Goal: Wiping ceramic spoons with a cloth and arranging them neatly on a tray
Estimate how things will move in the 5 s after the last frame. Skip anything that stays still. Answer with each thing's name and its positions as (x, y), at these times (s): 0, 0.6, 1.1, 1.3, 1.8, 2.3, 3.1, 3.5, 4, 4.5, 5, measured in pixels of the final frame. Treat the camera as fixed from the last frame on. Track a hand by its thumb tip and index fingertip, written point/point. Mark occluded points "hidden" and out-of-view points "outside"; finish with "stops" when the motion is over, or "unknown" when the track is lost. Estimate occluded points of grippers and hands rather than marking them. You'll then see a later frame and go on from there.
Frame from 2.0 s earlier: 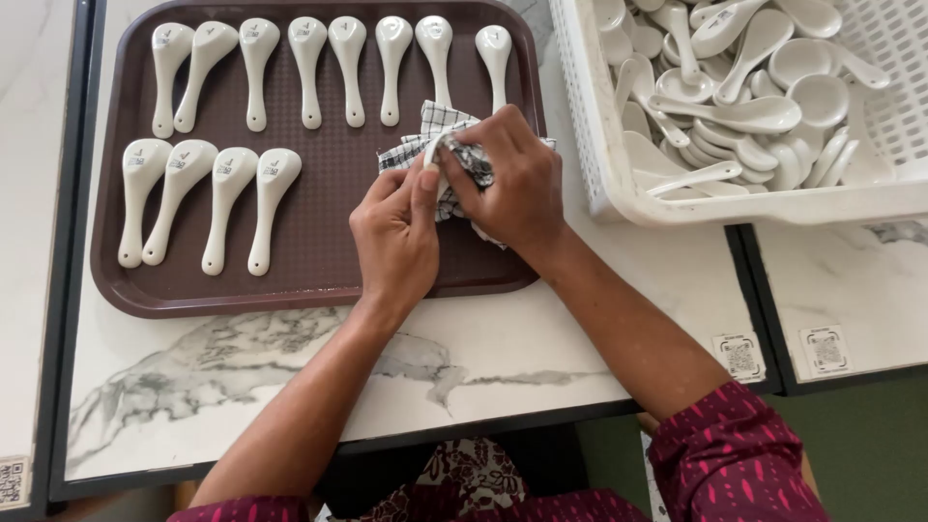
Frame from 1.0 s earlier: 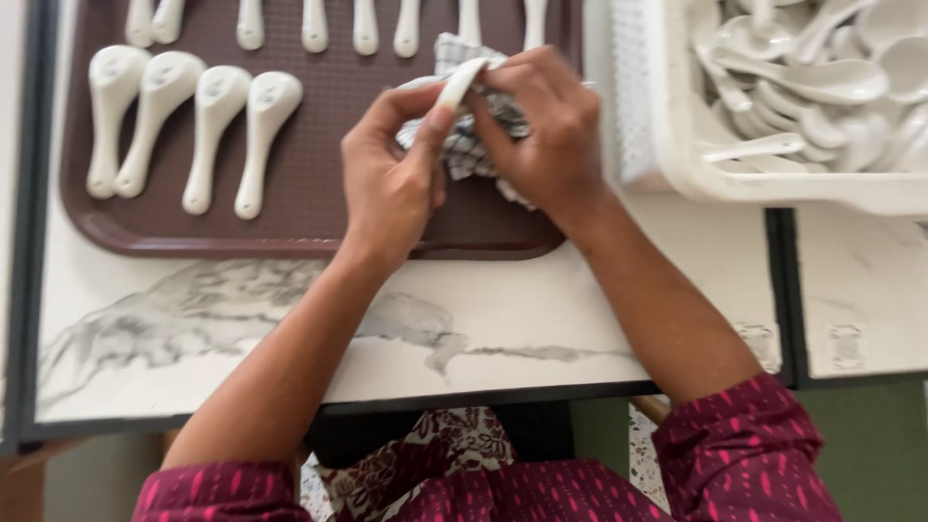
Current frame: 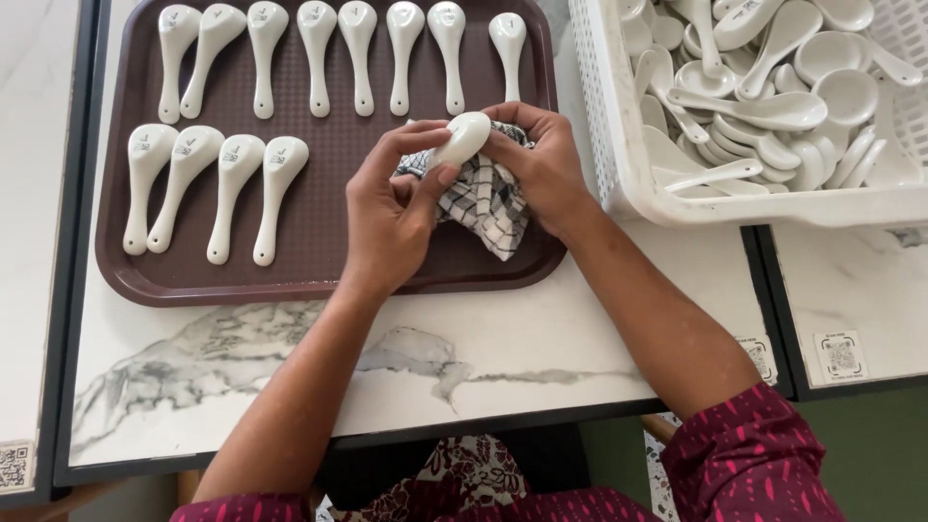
white ceramic soup spoon: (451, 149) (431, 151) (433, 165) (410, 144) (423, 180) (420, 164) (415, 135) (420, 177) (439, 143) (476, 171) (461, 163)
black and white checked cloth: (481, 191) (472, 201) (478, 203) (484, 166) (439, 155) (434, 158) (489, 156) (465, 178) (440, 191) (482, 192) (483, 140)
left hand: (454, 163)/(446, 135) (442, 178)/(386, 127) (452, 185)/(433, 146) (427, 156)/(409, 139) (434, 190)/(432, 187) (449, 180)/(438, 195) (417, 156)/(418, 138) (377, 146)/(435, 134) (405, 151)/(451, 150) (467, 183)/(490, 176) (451, 174)/(478, 158)
right hand: (471, 130)/(471, 114) (473, 146)/(469, 127) (467, 147)/(476, 113) (507, 90)/(514, 80) (437, 181)/(417, 147) (433, 176)/(428, 137) (509, 77)/(525, 68) (419, 175)/(405, 158) (421, 180)/(454, 99) (510, 80)/(494, 106) (525, 82)/(530, 22)

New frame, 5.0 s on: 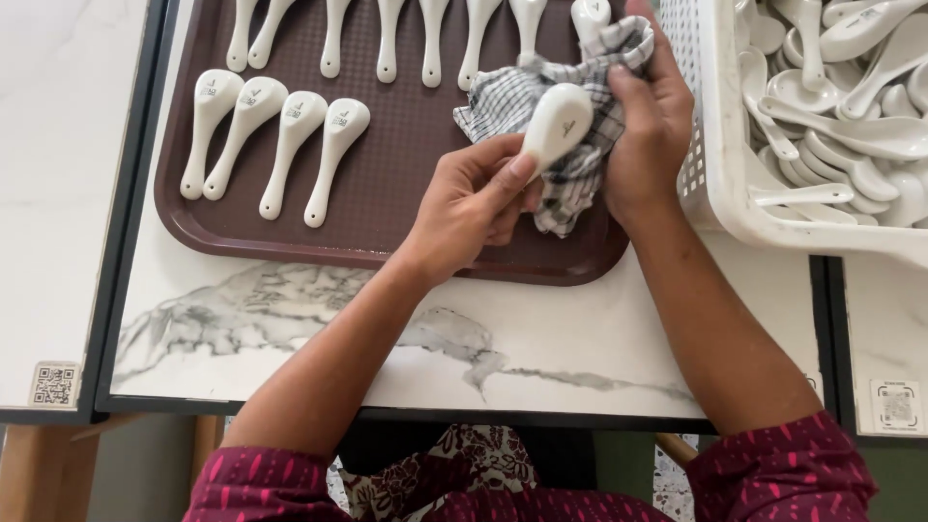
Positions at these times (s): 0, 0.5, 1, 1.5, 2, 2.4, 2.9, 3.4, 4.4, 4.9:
white ceramic soup spoon: (539, 149) (472, 118) (479, 138) (504, 138) (522, 121) (524, 121) (465, 171) (494, 167) (512, 179) (503, 148)
black and white checked cloth: (558, 128) (538, 111) (527, 115) (494, 131) (479, 136) (495, 133) (517, 156) (494, 148) (531, 194) (552, 171)
left hand: (529, 160)/(556, 146) (423, 99)/(490, 148) (447, 122)/(466, 182) (495, 185)/(519, 138) (559, 216)/(516, 114) (560, 205)/(519, 117) (406, 117)/(516, 117) (412, 118)/(490, 190) (448, 120)/(530, 199) (405, 92)/(536, 149)
right hand: (617, 72)/(635, 7) (490, 181)/(468, 146) (502, 173)/(493, 131) (533, 142)/(542, 66) (640, 99)/(532, 47) (599, 132)/(567, 33) (438, 258)/(479, 119) (489, 166)/(539, 44) (552, 107)/(528, 107) (587, 82)/(602, 53)

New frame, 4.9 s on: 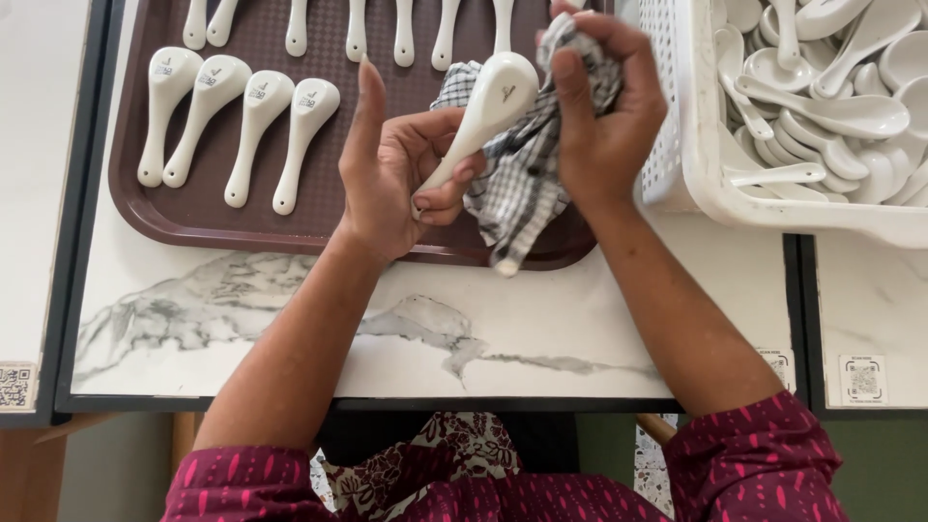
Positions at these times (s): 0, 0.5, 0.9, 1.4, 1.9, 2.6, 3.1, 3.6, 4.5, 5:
white ceramic soup spoon: (473, 128) (471, 157) (498, 165) (495, 136) (483, 156) (514, 159) (475, 120) (450, 89) (522, 128) (528, 115)
black and white checked cloth: (525, 152) (487, 156) (492, 173) (535, 175) (507, 181) (525, 193) (530, 158) (531, 137) (463, 127) (549, 169)
left hand: (366, 68)/(508, 129) (402, 90)/(476, 178) (465, 121)/(487, 202) (456, 116)/(499, 167) (435, 112)/(521, 161) (504, 168)/(462, 208) (427, 101)/(494, 131) (434, 89)/(462, 71) (517, 191)/(533, 133) (531, 164)/(496, 95)
right hand: (558, 57)/(573, 27) (480, 130)/(477, 56) (501, 107)/(483, 108) (557, 43)/(553, 37) (478, 117)/(469, 49) (525, 106)/(507, 98) (569, 114)/(599, 14) (571, 46)/outside (530, 73)/(523, 10) (574, 33)/(557, 53)

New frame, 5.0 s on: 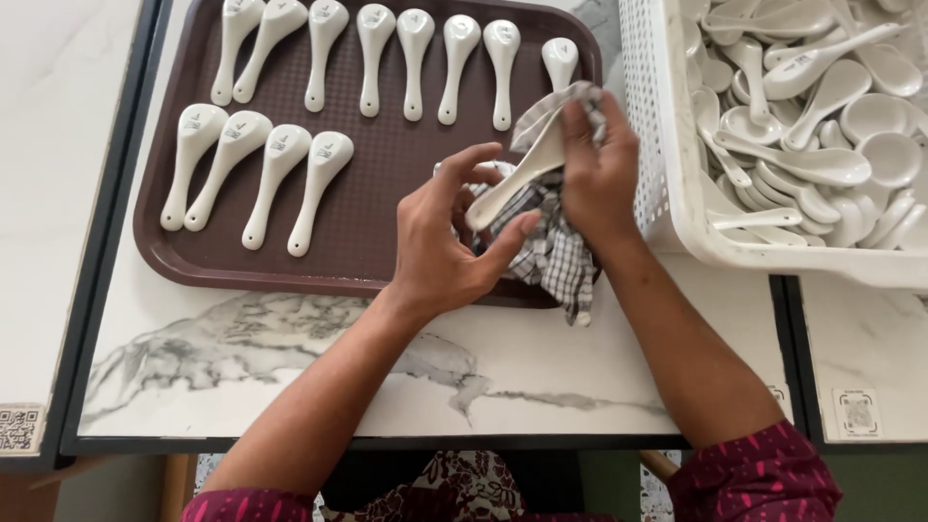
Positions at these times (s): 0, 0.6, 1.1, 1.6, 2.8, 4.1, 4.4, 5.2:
white ceramic soup spoon: (528, 170) (517, 200) (414, 149) (469, 157) (446, 144) (491, 132) (458, 127) (482, 128)
black and white checked cloth: (548, 218) (537, 273) (529, 216) (513, 260) (525, 251) (513, 239) (508, 253) (516, 241)
left hand: (533, 216)/(501, 156) (533, 199)/(520, 161) (398, 138)/(435, 102) (454, 184)/(493, 138) (434, 155)/(454, 126) (502, 186)/(489, 133) (479, 162)/(458, 118) (500, 188)/(476, 126)
right hand: (567, 101)/(553, 116) (536, 133)/(532, 180) (574, 133)/(541, 109) (469, 198)/(473, 183) (447, 221)/(437, 208) (498, 161)/(511, 133) (474, 193)/(472, 168) (492, 182)/(492, 149)

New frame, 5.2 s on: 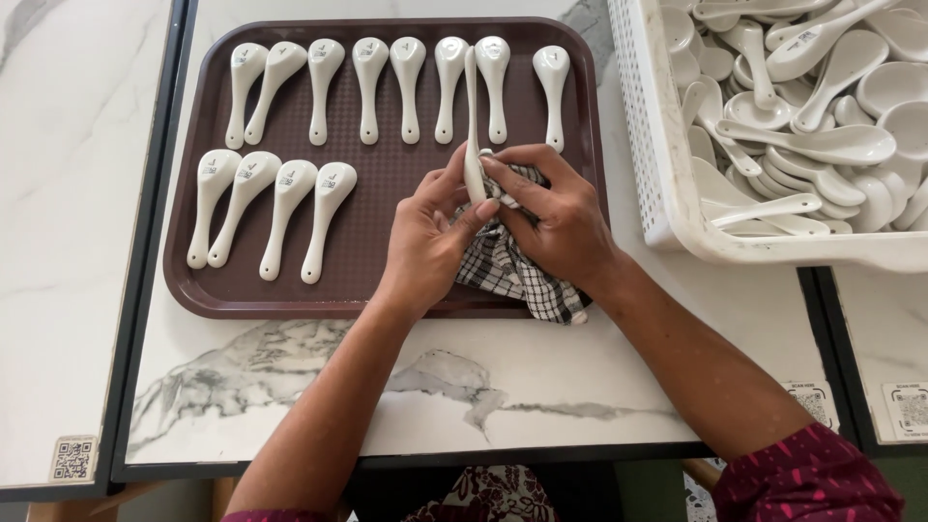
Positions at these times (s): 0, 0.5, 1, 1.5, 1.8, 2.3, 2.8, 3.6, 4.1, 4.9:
white ceramic soup spoon: (473, 145) (477, 143) (477, 129) (506, 139) (473, 132) (458, 144) (507, 152) (418, 143) (477, 152) (451, 202)
black and white checked cloth: (515, 254) (508, 253) (509, 261) (525, 249) (513, 233) (503, 227) (511, 257) (505, 241) (513, 253) (517, 270)
left hand: (495, 202)/(467, 144) (491, 195)/(471, 149) (483, 193)/(459, 138) (497, 201)/(479, 146) (471, 185)/(465, 140) (461, 189)/(448, 129) (496, 208)/(498, 152) (438, 173)/(408, 132) (480, 195)/(469, 156) (488, 193)/(482, 173)
right hand: (486, 197)/(482, 166) (487, 189)/(480, 161) (486, 205)/(473, 178) (513, 185)/(506, 158) (519, 154)/(522, 123) (512, 157)/(527, 113) (503, 172)/(503, 173) (502, 172)/(535, 135) (531, 198)/(474, 157) (480, 215)/(502, 195)

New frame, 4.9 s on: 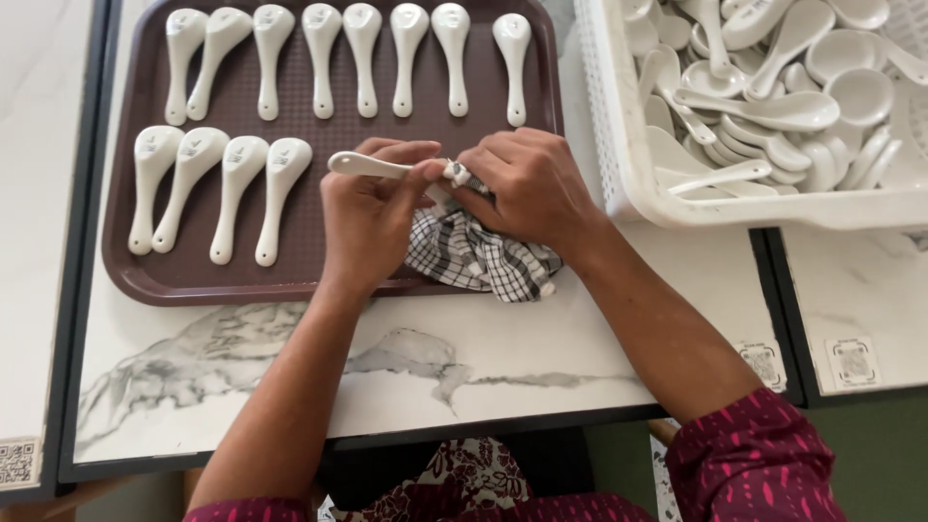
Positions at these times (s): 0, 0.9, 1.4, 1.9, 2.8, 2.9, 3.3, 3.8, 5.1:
white ceramic soup spoon: (406, 174) (416, 165) (418, 171) (410, 169) (409, 169) (414, 169) (397, 159) (408, 171) (445, 150)
black and white checked cloth: (478, 244) (478, 245) (474, 240) (470, 212) (474, 247) (478, 245) (463, 242) (464, 233) (489, 235)
left hand: (443, 163)/(436, 143) (433, 160)/(415, 161) (428, 170)/(415, 169) (429, 163)/(418, 164) (424, 156)/(416, 157) (430, 158)/(419, 160) (419, 149)/(408, 154) (420, 159)/(405, 159) (426, 170)/(444, 218)
right hand: (438, 188)/(460, 167) (436, 186)/(444, 165) (437, 171)/(459, 151) (443, 163)/(496, 90) (442, 178)/(426, 159) (442, 180)/(419, 166) (431, 176)/(434, 168) (441, 157)/(431, 138) (480, 129)/(471, 137)

